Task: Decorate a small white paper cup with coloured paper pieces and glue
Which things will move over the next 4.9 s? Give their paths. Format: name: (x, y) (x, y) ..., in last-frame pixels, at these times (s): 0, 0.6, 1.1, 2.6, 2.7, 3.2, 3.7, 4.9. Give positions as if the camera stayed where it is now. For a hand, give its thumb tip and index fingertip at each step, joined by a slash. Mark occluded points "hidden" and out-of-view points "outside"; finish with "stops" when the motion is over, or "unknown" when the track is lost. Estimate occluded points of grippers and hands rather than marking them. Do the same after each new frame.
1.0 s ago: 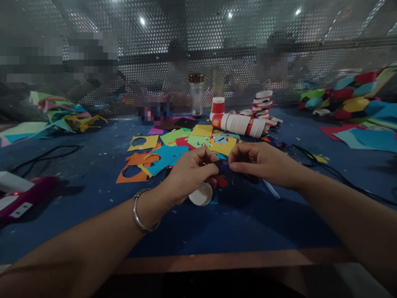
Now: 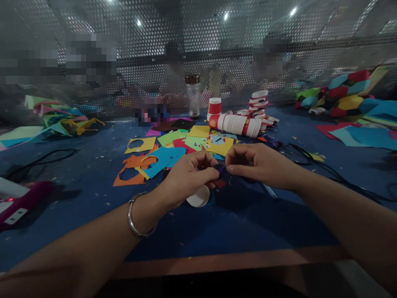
small white paper cup base: (198, 196) (198, 196) (198, 196) (205, 187) (207, 186) (211, 184) (209, 180) (207, 177)
purple paper strip with black square: (222, 171) (223, 171) (225, 161) (208, 186) (209, 185) (209, 184) (207, 179) (207, 173)
left hand: (221, 175)/(217, 169) (225, 173)/(215, 171) (213, 165)/(219, 167) (206, 201)/(213, 176) (207, 199)/(217, 168) (208, 198)/(221, 163) (206, 192)/(218, 157) (206, 187)/(213, 165)
right hand: (226, 171)/(230, 171) (224, 172)/(228, 170) (225, 156)/(232, 161) (220, 179)/(224, 176) (219, 180)/(224, 177) (219, 180)/(222, 176) (222, 176)/(225, 171) (229, 171)/(223, 173)

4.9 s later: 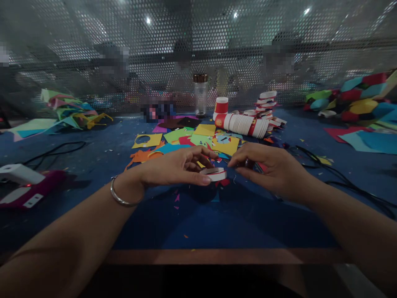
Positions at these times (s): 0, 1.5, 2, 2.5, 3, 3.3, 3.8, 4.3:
left hand: (212, 183)/(219, 162) (216, 185)/(223, 155) (215, 185)/(224, 159) (211, 185)/(221, 160) (211, 187)/(222, 174) (214, 188)/(220, 177) (212, 190)/(223, 168) (211, 187)/(221, 168)
right hand: (235, 169)/(229, 171) (230, 171)/(229, 166) (231, 170)/(229, 167) (230, 171)/(229, 167) (232, 173)/(229, 170) stops

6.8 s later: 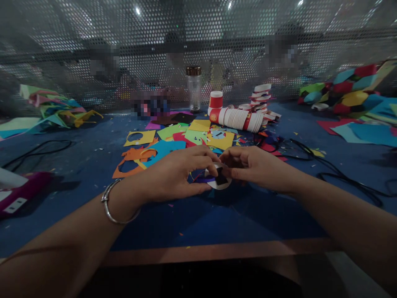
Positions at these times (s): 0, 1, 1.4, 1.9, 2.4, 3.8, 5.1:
small white paper cup base: (219, 177) (199, 177) stops
purple paper strip with black square: (219, 176) (201, 178) stops
blue paper sheet with cutouts: (163, 150) (163, 150) (171, 149) (162, 138) (139, 130) hidden (123, 153)
green paper sheet: (171, 131) (171, 131) (171, 131) (171, 131) (171, 131) (168, 128) (217, 149)
left hand: (210, 188)/(216, 180) (175, 154)/(181, 147) (181, 157)/(180, 140) (165, 128)/(165, 128) (139, 112)/(131, 114) (163, 127)/(159, 127) (201, 197)/(195, 167)
right hand: (219, 179)/(218, 169) (226, 162)/(225, 163) (225, 162)/(226, 163) (225, 162)/(226, 164) (226, 163)/(226, 164) (225, 165)/(225, 165) (229, 153)/(223, 153)

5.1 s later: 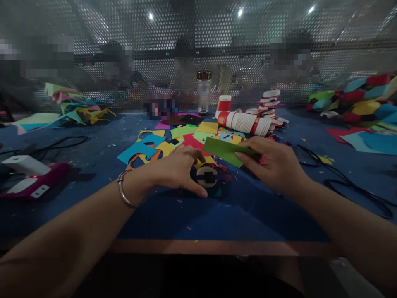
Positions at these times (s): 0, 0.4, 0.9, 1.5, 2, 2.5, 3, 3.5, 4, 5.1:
small white paper cup base: (207, 175) (211, 163) (210, 162) (210, 161) (221, 159) (218, 163) (207, 179) (203, 180) (204, 180) (205, 183)
purple paper strip with black square: (209, 176) (213, 163) hidden hidden hidden hidden hidden hidden hidden hidden
green paper sheet: (226, 151) (221, 151) (216, 154) (218, 156) (221, 149) (217, 158) (207, 177) (202, 180) (206, 184) (207, 186)
left hand: (208, 196)/(203, 166) (217, 177)/(215, 160) (218, 176)/(215, 142) (222, 167)/(221, 157) (220, 161)/(218, 160) (217, 163)/(211, 162) (206, 175)/(189, 172) (205, 176)/(198, 156) (200, 188)/(215, 181) (203, 197)/(214, 180)
right hand: (238, 155)/(232, 155) (236, 158)/(225, 156) (234, 168)/(220, 160) (232, 167)/(223, 159) (228, 163)/(226, 160) (223, 167)/(229, 169) (226, 171)/(222, 171) (226, 173)/(222, 174) stops

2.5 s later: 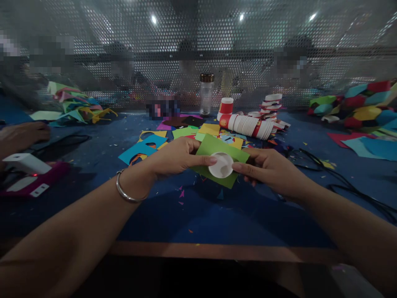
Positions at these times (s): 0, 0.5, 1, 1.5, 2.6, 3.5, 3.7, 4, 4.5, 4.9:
small white paper cup base: (221, 165) (208, 181) (205, 182) (206, 182) (206, 185) (208, 184) (208, 185) (206, 185) (210, 190) (210, 190)
green paper sheet: (220, 160) (209, 179) (204, 182) (208, 186) (209, 188) (213, 182) (214, 182) (211, 181) (205, 183) (204, 184)
left hand: (220, 165)/(214, 164) (208, 177)/(191, 173) (207, 178)/(200, 158) (202, 191)/(217, 183) (205, 199)/(216, 183) (222, 207)/(218, 154) (220, 205)/(222, 155) (215, 196)/(216, 151) (195, 176)/(189, 172) (194, 174)/(190, 169)
right hand: (226, 170)/(232, 171) (228, 174)/(224, 173) (228, 175)/(224, 177) (229, 174)/(226, 176) (229, 176)/(225, 177) (228, 188)/(229, 189) (228, 189)/(228, 189) (228, 186)/(227, 188) (227, 185)/(224, 186) (230, 186)/(225, 186)

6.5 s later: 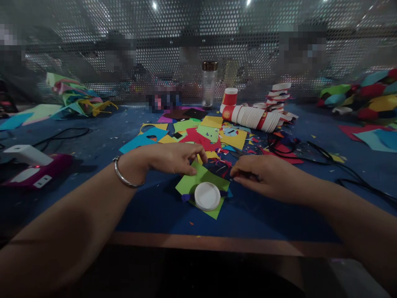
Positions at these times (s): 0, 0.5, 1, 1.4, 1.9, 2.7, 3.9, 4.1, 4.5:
purple paper strip with black square: (186, 198) (187, 203) (188, 203) (189, 204) (190, 205) hidden (229, 197) stops
green paper sheet: (203, 188) (205, 193) (207, 192) (208, 194) (205, 193) (202, 190) (201, 188) stops
left hand: (196, 174)/(203, 166) (193, 185)/(192, 182) (180, 206)/(183, 202) (183, 200)/(189, 195) (184, 201)/(190, 192) (188, 196)/(193, 196) (211, 244)/(225, 213) (215, 242)/(225, 211) (228, 237)/(224, 212)
right hand: (237, 179)/(232, 181) (236, 180)/(231, 184) (234, 182)/(229, 185) (230, 187)/(223, 187) (213, 217)/(210, 190) (214, 217)/(207, 194) (254, 168)/(253, 168) (252, 168)/(253, 168) (288, 140)/(299, 142)

